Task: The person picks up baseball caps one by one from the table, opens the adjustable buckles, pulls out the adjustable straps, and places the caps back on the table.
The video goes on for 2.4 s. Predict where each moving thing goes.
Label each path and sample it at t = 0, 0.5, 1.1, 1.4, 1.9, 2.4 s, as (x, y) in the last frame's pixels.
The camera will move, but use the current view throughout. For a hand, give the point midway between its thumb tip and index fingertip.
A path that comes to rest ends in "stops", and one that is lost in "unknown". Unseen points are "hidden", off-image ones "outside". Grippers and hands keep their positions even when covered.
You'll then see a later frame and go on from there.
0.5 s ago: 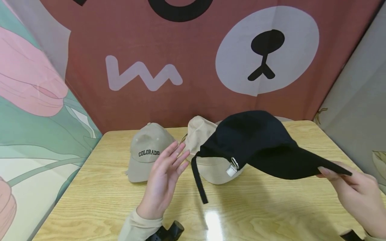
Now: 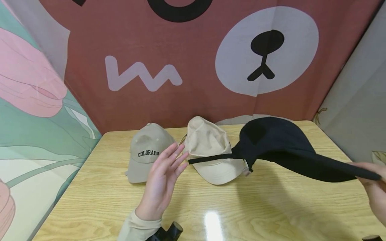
black baseball cap: (277, 148) (295, 152) (289, 152) (286, 152) (283, 152) hidden

